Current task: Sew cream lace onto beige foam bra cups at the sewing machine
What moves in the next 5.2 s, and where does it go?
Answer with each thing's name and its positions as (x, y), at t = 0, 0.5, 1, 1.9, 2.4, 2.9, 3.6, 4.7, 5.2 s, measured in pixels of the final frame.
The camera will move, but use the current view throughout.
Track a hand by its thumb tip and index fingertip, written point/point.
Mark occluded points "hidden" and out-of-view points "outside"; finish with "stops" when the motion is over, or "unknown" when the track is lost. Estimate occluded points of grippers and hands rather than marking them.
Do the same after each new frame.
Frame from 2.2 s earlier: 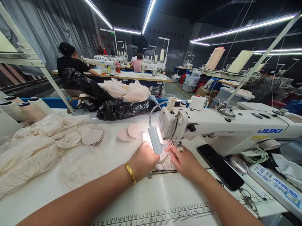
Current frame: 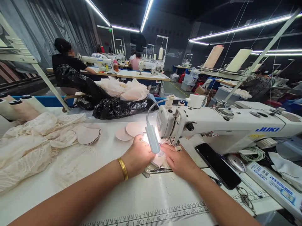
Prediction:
cream lace piece with foam cup: (159, 158) (159, 159) (159, 158) (155, 155) (143, 138) stops
cream lace piece: (78, 166) (78, 166) (78, 166) (78, 166) (78, 166) (105, 204) (125, 185) (128, 182) (130, 183)
right hand: (169, 155)/(159, 147) (170, 151)/(165, 150) (170, 153)/(165, 152) (167, 158)/(159, 159) (165, 163)/(159, 161) (123, 203)/(129, 171) (143, 160)/(145, 169) stops

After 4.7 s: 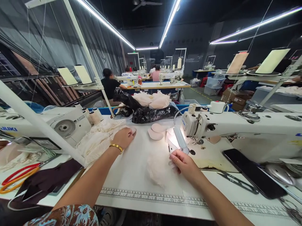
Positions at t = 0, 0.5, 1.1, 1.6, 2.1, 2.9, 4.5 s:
cream lace piece: (159, 168) (161, 169) (160, 170) (158, 171) (163, 150) (167, 149) (177, 156)
beige foam bra cup: (131, 131) (130, 133) (130, 136) (163, 155) (166, 153) (178, 154) (179, 156)
left hand: (131, 135)/(131, 136) (128, 134)/(127, 132) (130, 136)/(129, 134) (165, 163)/(165, 154) (159, 155)/(157, 160) (170, 156)/(172, 160) (175, 148)/(179, 153)
right hand: (170, 154)/(172, 161) (172, 153)/(172, 160) (171, 153)/(171, 160) (169, 164)/(170, 164) (179, 158)/(173, 161) (190, 157)/(182, 159) (189, 156)/(183, 157)

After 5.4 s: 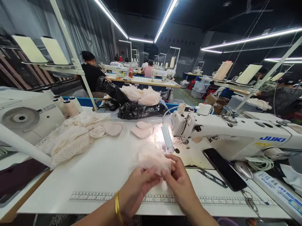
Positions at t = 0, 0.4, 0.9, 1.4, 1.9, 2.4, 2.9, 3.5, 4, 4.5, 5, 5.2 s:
cream lace piece: (154, 160) (154, 176) (156, 171) (158, 171) (160, 170) (166, 186) (173, 177) (173, 175) (170, 165) (169, 163) (169, 158) (169, 158)
beige foam bra cup: (156, 163) (159, 180) (159, 172) (162, 171) (164, 171) (166, 171) (169, 163) (169, 162) (167, 156) (167, 154) stops
left hand: (159, 169)/(162, 170) (162, 175)/(165, 162) (152, 155)/(156, 155) (158, 154)/(162, 156) (162, 154)/(165, 157) (155, 179)/(161, 186) (152, 168)/(163, 172) (149, 169)/(162, 172) (159, 161)/(162, 162) (155, 158)/(163, 160) (157, 153)/(163, 155) (157, 154)/(164, 155)
right hand: (162, 170)/(163, 158) (167, 169)/(163, 157) (164, 172)/(168, 157) (165, 172)/(170, 157) (166, 172)/(172, 156) (171, 159)/(167, 165) unknown

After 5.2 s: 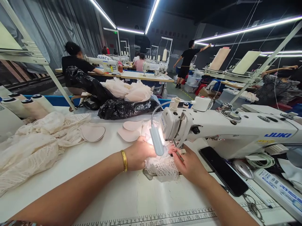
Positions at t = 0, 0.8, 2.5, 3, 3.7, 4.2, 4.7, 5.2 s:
cream lace piece: (161, 165) (159, 162) (160, 156) (160, 157) (161, 157) (161, 160) (158, 154) (149, 137)
beige foam bra cup: (159, 158) (158, 162) (161, 160) (161, 160) (162, 159) (161, 160) (158, 154) (149, 138)
left hand: (147, 160)/(156, 162) (150, 186)/(152, 166) unknown
right hand: (175, 153)/(170, 152) (170, 158)/(169, 163) (173, 152)/(169, 151) (172, 152)/(169, 150) (173, 153)/(171, 158) (170, 163)/(165, 169) (169, 159)/(163, 162) (169, 158)/(165, 160)

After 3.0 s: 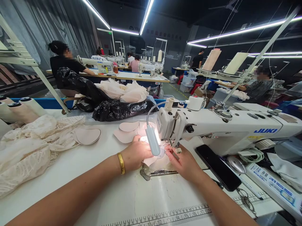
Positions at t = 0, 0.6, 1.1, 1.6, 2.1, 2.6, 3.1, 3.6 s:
cream lace piece: (157, 157) (158, 157) (158, 160) (155, 154) (146, 138) (143, 131) (136, 146) (138, 144)
beige foam bra cup: (158, 161) (159, 160) (158, 161) (155, 154) (146, 139) (143, 136) (153, 156) (154, 156)
right hand: (169, 152)/(166, 150) (169, 153)/(167, 158) (167, 163)/(162, 169) (166, 159)/(160, 162) (165, 158)/(162, 160) stops

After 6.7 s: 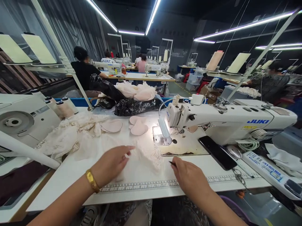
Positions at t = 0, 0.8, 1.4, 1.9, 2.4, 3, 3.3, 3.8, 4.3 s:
black thread snips: (173, 164) (200, 154) stops
cream lace piece: (147, 153) (151, 167) (148, 164) (154, 164) (144, 169) (156, 151) (159, 148) stops
beige foam bra cup: (139, 129) (139, 129) (140, 129) (150, 145) (144, 163) (157, 148) (161, 146) stops
left hand: (128, 159)/(135, 149) (150, 150)/(142, 157) (135, 136)/(138, 133) (132, 147)/(135, 151) (158, 167)/(163, 143) (153, 155)/(153, 157) (156, 147)/(155, 152) (157, 146)/(158, 152) (161, 146)/(166, 148)
right hand: (174, 165)/(173, 165) (165, 152)/(163, 159) (160, 147)/(162, 155) (163, 143)/(162, 151) (156, 159)/(160, 164) (163, 149)/(161, 155) (171, 147)/(163, 150) (172, 150)/(164, 153) (171, 148)/(164, 148)

